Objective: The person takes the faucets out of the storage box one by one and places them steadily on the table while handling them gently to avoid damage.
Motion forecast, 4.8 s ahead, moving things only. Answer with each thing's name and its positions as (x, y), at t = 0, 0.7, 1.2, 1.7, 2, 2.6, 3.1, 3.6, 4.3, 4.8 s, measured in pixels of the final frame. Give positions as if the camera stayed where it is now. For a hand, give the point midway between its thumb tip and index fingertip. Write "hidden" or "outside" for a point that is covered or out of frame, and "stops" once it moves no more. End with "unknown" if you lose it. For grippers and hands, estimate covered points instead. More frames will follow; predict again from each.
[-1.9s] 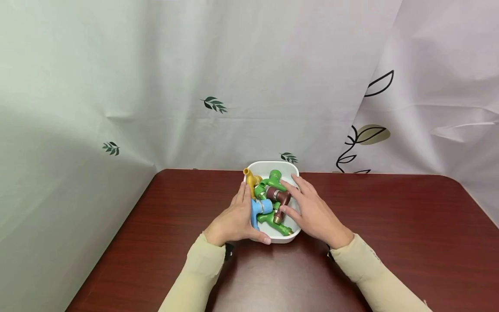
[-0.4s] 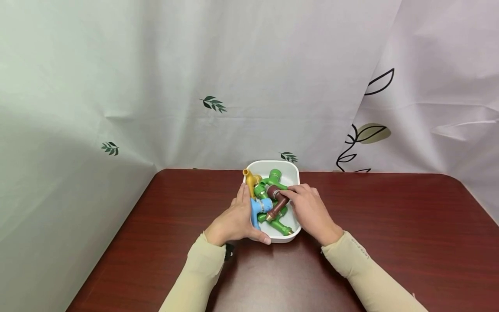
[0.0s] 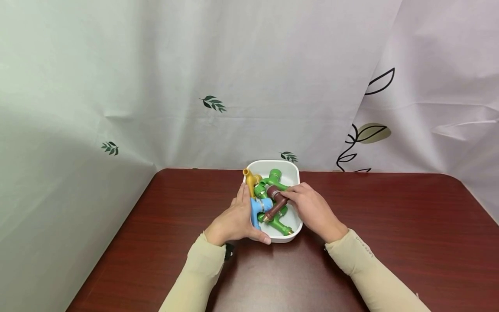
brown faucet: (280, 200) (281, 198) (284, 193) (296, 184) (301, 179) (307, 174) (316, 172) (322, 173) (324, 179) (321, 184)
right hand: (283, 199) (286, 195) (290, 190) (301, 181) (308, 177) (316, 173) (325, 170) (331, 171) (333, 176) (331, 181)

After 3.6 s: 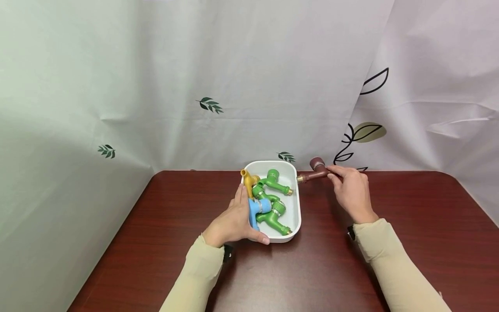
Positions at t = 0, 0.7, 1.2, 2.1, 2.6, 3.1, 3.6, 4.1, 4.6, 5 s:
brown faucet: (319, 172) (320, 179) (317, 184) (317, 186) (319, 189) stops
right hand: (328, 170) (330, 176) (328, 180) (325, 185) (327, 189) (328, 191) (329, 193) (328, 186) (321, 180) (303, 183)

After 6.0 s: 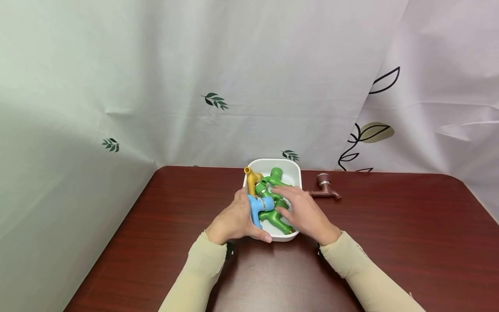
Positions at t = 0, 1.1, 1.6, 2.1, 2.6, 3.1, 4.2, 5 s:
blue faucet: (258, 206) (258, 206) (258, 206) (258, 208) (259, 206) (259, 204) (268, 193) (277, 185)
right hand: (271, 202) (264, 211) (263, 211) (263, 210) (263, 210) (266, 207) (275, 198) (285, 190)

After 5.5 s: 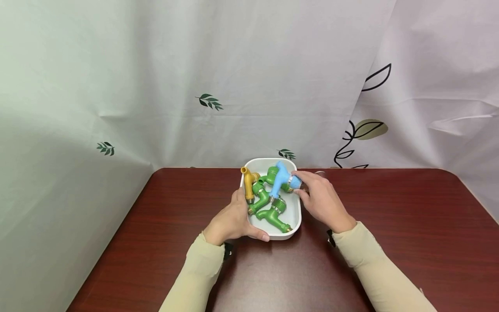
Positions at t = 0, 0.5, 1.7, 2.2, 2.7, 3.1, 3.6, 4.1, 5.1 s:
blue faucet: (283, 178) (295, 173) (322, 168) (333, 169) (337, 169) (343, 170) (349, 171) (352, 173) (352, 177)
right hand: (291, 182) (303, 177) (331, 172) (341, 173) (345, 173) (351, 174) (358, 176) (361, 178) (360, 182)

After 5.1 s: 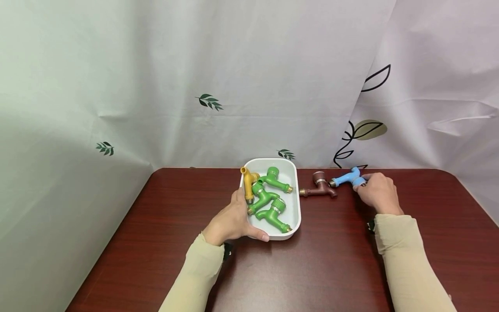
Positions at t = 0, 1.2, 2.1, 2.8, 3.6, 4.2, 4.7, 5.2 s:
right hand: (360, 182) (359, 183) (359, 181) (353, 170) (330, 171) (308, 176) (292, 183) (274, 201)

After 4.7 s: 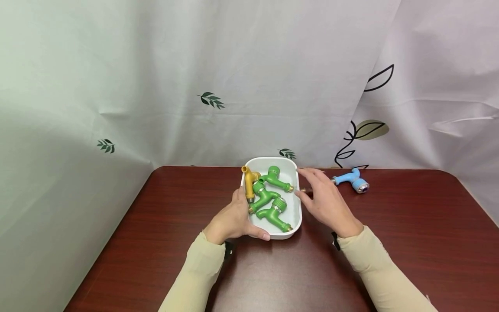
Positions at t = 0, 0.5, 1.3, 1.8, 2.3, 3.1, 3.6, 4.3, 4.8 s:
right hand: (293, 183) (276, 200) (272, 208) (271, 211) (272, 210) (277, 207) (280, 207) (278, 204) (278, 202)

